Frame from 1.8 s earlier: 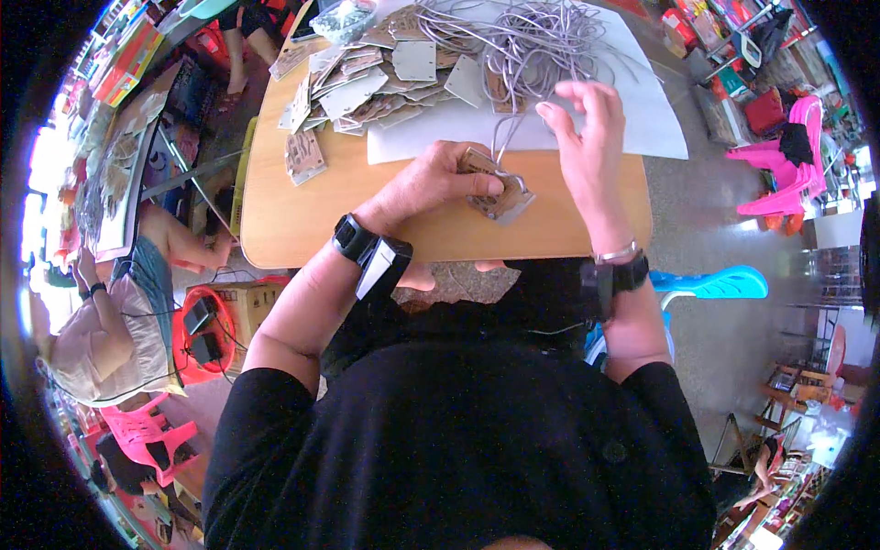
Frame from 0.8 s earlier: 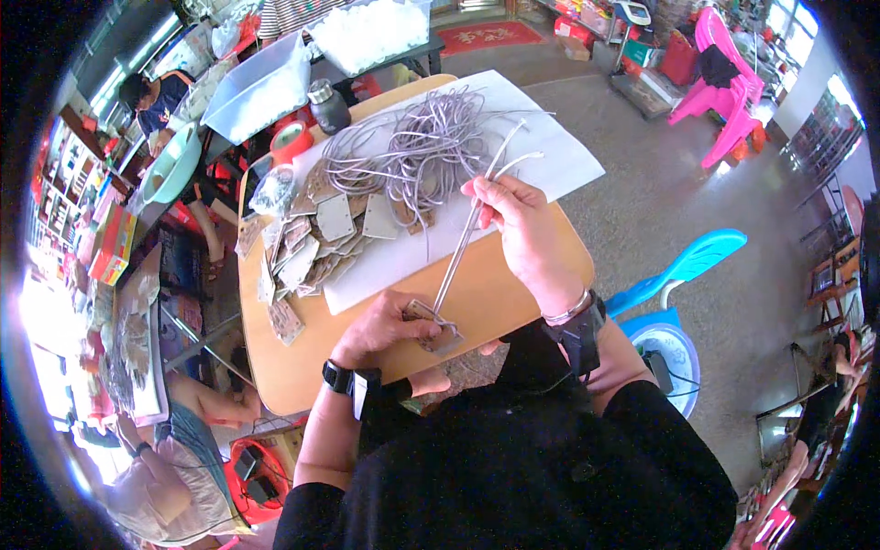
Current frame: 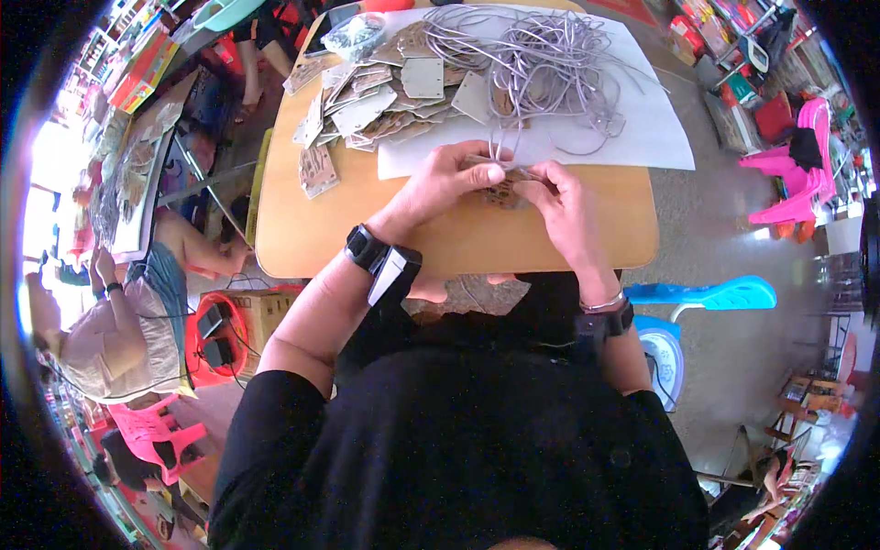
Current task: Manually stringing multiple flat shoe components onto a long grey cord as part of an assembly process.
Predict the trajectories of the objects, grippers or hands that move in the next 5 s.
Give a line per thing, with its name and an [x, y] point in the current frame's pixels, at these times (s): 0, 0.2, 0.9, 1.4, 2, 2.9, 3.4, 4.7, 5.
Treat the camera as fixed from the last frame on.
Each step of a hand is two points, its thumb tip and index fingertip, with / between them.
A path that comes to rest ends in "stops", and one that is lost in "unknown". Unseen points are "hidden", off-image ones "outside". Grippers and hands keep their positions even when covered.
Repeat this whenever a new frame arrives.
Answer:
stack of brown cardboard tags: [505, 188] [499, 189] [507, 184] [517, 199] [519, 197] [536, 189] [519, 172] [503, 158] [500, 156]
grey cord: [506, 154] [504, 155] [499, 155] [509, 165] [514, 167] [540, 187] [576, 162] [504, 188] [504, 171]
left hand: [501, 172]/[502, 170] [496, 159]/[499, 168] [484, 145]/[505, 160] [489, 179]/[501, 190] [501, 180]/[511, 197] [501, 184]/[516, 185] [497, 168]/[502, 177] [485, 146]/[493, 154] [485, 146]/[492, 153]
right hand: [523, 181]/[528, 175] [515, 193]/[523, 190] [541, 188]/[549, 186] [549, 199]/[550, 191] [554, 200]/[558, 189] [577, 167]/[570, 167] [671, 148]/[656, 132] [513, 163]/[510, 177] [504, 161]/[508, 165]

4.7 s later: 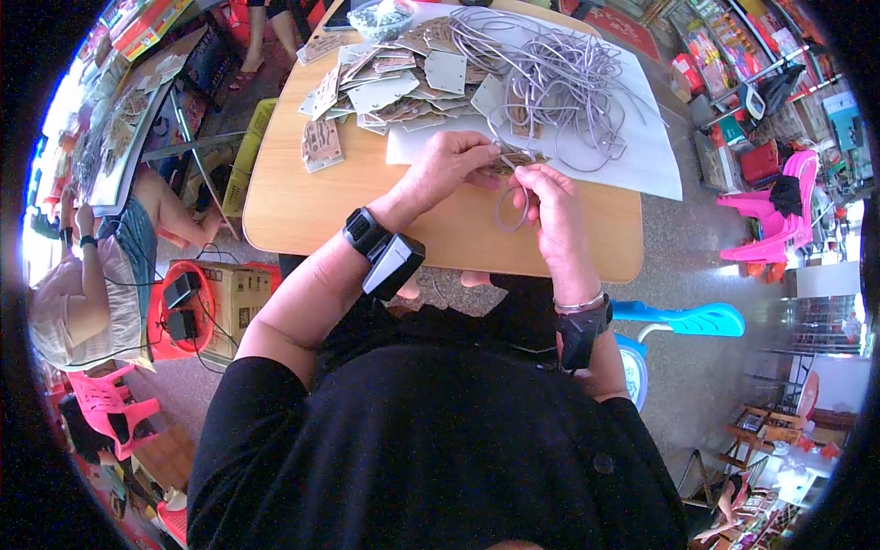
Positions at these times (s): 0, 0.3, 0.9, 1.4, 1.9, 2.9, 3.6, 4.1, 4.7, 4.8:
stack of brown cardboard tags: [509, 164] [506, 161] [507, 155] [499, 155] [505, 159] [517, 168] [520, 163] [519, 170] [516, 181] [515, 183]
grey cord: [506, 192] [508, 176] [510, 184] [499, 152] [495, 138] [483, 167] [475, 150] [476, 153] stops
left hand: [494, 149]/[499, 158] [493, 149]/[498, 157] [491, 141]/[499, 153] [491, 146]/[497, 151] [495, 156]/[495, 163] [497, 154]/[502, 158] [481, 136]/[490, 143] [484, 143]/[491, 150] [484, 148]/[492, 159] [484, 148]/[492, 160]
right hand: [521, 170]/[515, 183] [512, 166]/[514, 171] [515, 159]/[504, 177] [504, 157]/[509, 161] [499, 146]/[507, 147] [662, 110]/[651, 104] [525, 141]/[514, 141] [514, 145]/[506, 145] [509, 152]/[506, 152] [508, 153]/[505, 154]

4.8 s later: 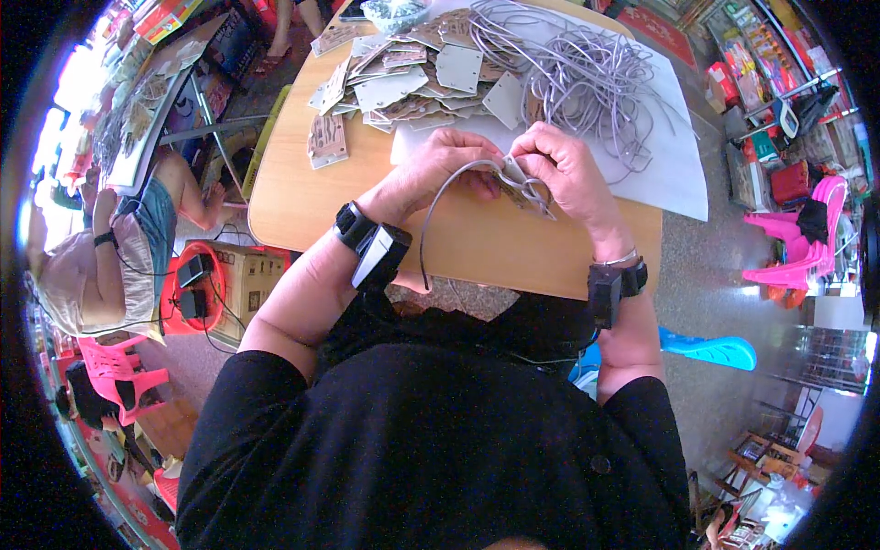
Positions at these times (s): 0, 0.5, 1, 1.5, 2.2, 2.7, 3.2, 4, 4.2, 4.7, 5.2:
stack of brown cardboard tags: [527, 191] [527, 191] [527, 187] [526, 184] [521, 186] [531, 168] [542, 167] [512, 178] [513, 173] [513, 170] [501, 173]
grey cord: [484, 162] [486, 164] [487, 160] [488, 158] [486, 159] [483, 150] [497, 148] [478, 126] [484, 129] stops
left hand: [495, 152]/[504, 164] [496, 153]/[503, 166] [497, 153]/[503, 162] [494, 147]/[502, 156] [496, 150]/[500, 165] [497, 140]/[507, 149] [510, 156]/[522, 144] [496, 130]/[508, 144] [502, 140]/[516, 150] [496, 138]/[516, 142] [490, 131]/[500, 137]
right hand: [520, 159]/[518, 160] [517, 160]/[512, 162] [517, 152]/[513, 163] [526, 153]/[514, 138] [514, 153]/[508, 147] [586, 163]/[597, 115] [552, 181]/[553, 180] [518, 198]/[536, 205] [517, 195]/[537, 198] [523, 190]/[539, 189] [524, 186]/[532, 194]

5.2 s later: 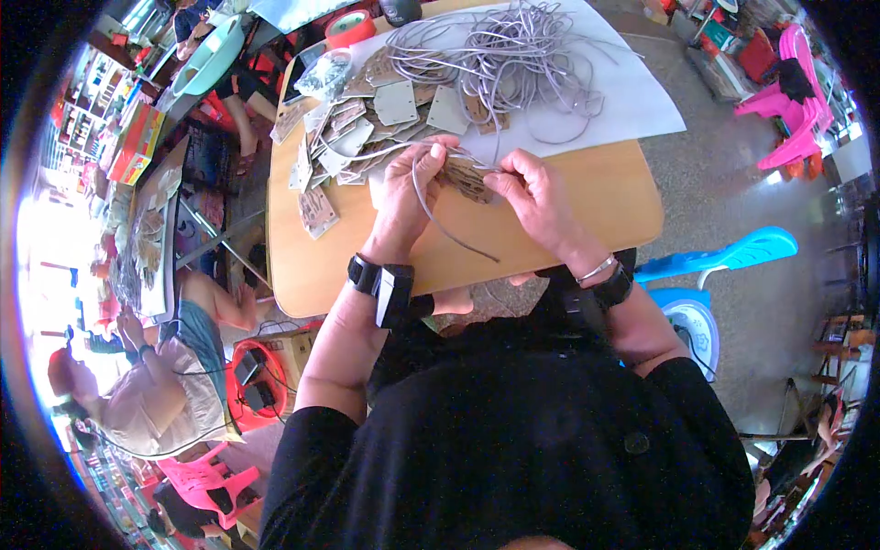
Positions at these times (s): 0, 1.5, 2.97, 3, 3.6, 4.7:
stack of brown cardboard tags: [467, 177] [442, 252] [463, 238] [465, 236] [478, 215] [480, 229]
grey cord: [437, 148] [492, 195] [491, 178] [493, 177] [477, 171] hidden
left hand: [441, 146]/[453, 147] [476, 217]/[473, 220] [486, 191]/[493, 188] [488, 190]/[496, 188] [480, 178]/[478, 173] [490, 171]/[499, 163]
right hand: [491, 179]/[503, 182] [519, 179]/[514, 182] [507, 167]/[506, 165] [506, 169]/[504, 167] [498, 180]/[500, 175] [500, 181]/[511, 176]

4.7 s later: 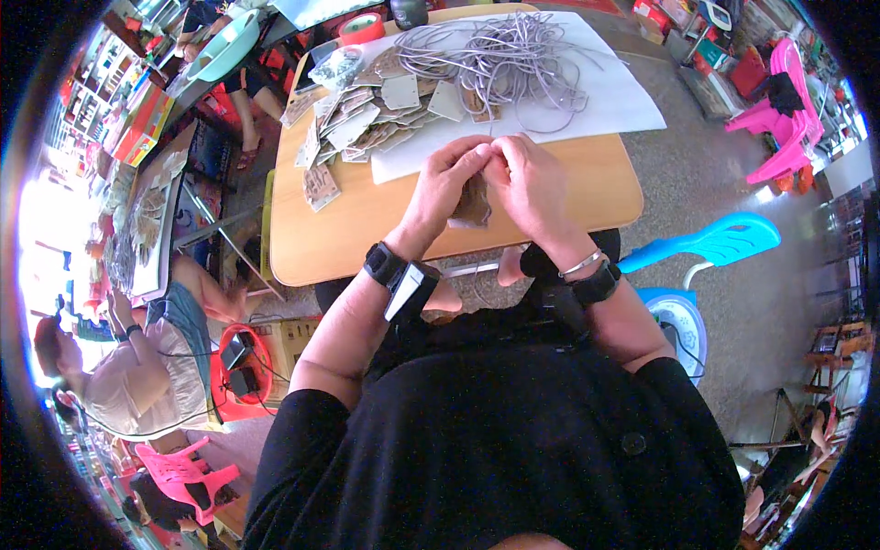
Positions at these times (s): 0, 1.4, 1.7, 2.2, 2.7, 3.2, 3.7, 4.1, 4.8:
stack of brown cardboard tags: [472, 203] [468, 206] [462, 191] [449, 180] [453, 170] [465, 179] [468, 167] [467, 186] [469, 191]
grey cord: hidden [499, 156] [519, 141] [466, 128] [464, 109] [471, 107] [466, 108] [480, 134] [485, 133]
left hand: [483, 150]/[491, 146] [490, 162]/[489, 155] [481, 143]/[483, 140] [456, 131]/[462, 131] [454, 122]/[460, 120] [459, 127]/[470, 138] [457, 124]/[477, 132] [472, 128]/[490, 149] [476, 130]/[496, 153]
right hand: [492, 159]/[501, 155] [520, 144]/[515, 154] [554, 135]/[559, 179] [470, 131]/[465, 114] [463, 96]/[456, 105] [463, 82]/[456, 91] [464, 78]/[454, 85] [488, 66]/[475, 76] [489, 68]/[479, 78]

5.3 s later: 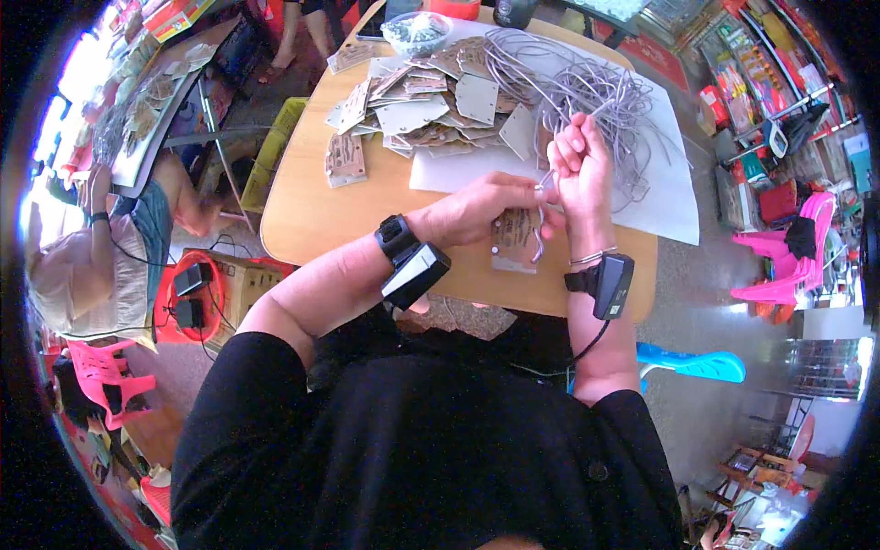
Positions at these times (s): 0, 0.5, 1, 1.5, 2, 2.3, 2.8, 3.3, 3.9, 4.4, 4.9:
stack of brown cardboard tags: [517, 238] [514, 204] [498, 180] hidden hidden hidden hidden hidden hidden hidden hidden
grey cord: [545, 179] [522, 139] [494, 103] hidden hidden hidden hidden hidden hidden hidden hidden
stack of brown cardboard tags: hidden hidden hidden hidden [359, 113] [475, 132] [504, 142] [511, 168] [513, 175] [504, 191] [467, 144]
left hand: [544, 189]/[556, 207] [525, 165]/[535, 167] [502, 126]/[514, 132] [266, 94]/[264, 102] [352, 101]/[353, 89] [448, 163]/[480, 146] [487, 111]/[496, 117] [518, 156]/[516, 146] [512, 152]/[514, 148] [519, 165]/[518, 147] [454, 97]/[463, 95]
right hand: [593, 119]/[575, 123] [579, 114]/[546, 105] [543, 129]/[525, 131] [514, 132]/[499, 136] [524, 138]/[509, 142] [517, 131]/[496, 138] [540, 134]/[530, 130] [577, 121]/[573, 125] [558, 137]/[568, 144] [518, 153]/[521, 148] [559, 124]/[555, 129]

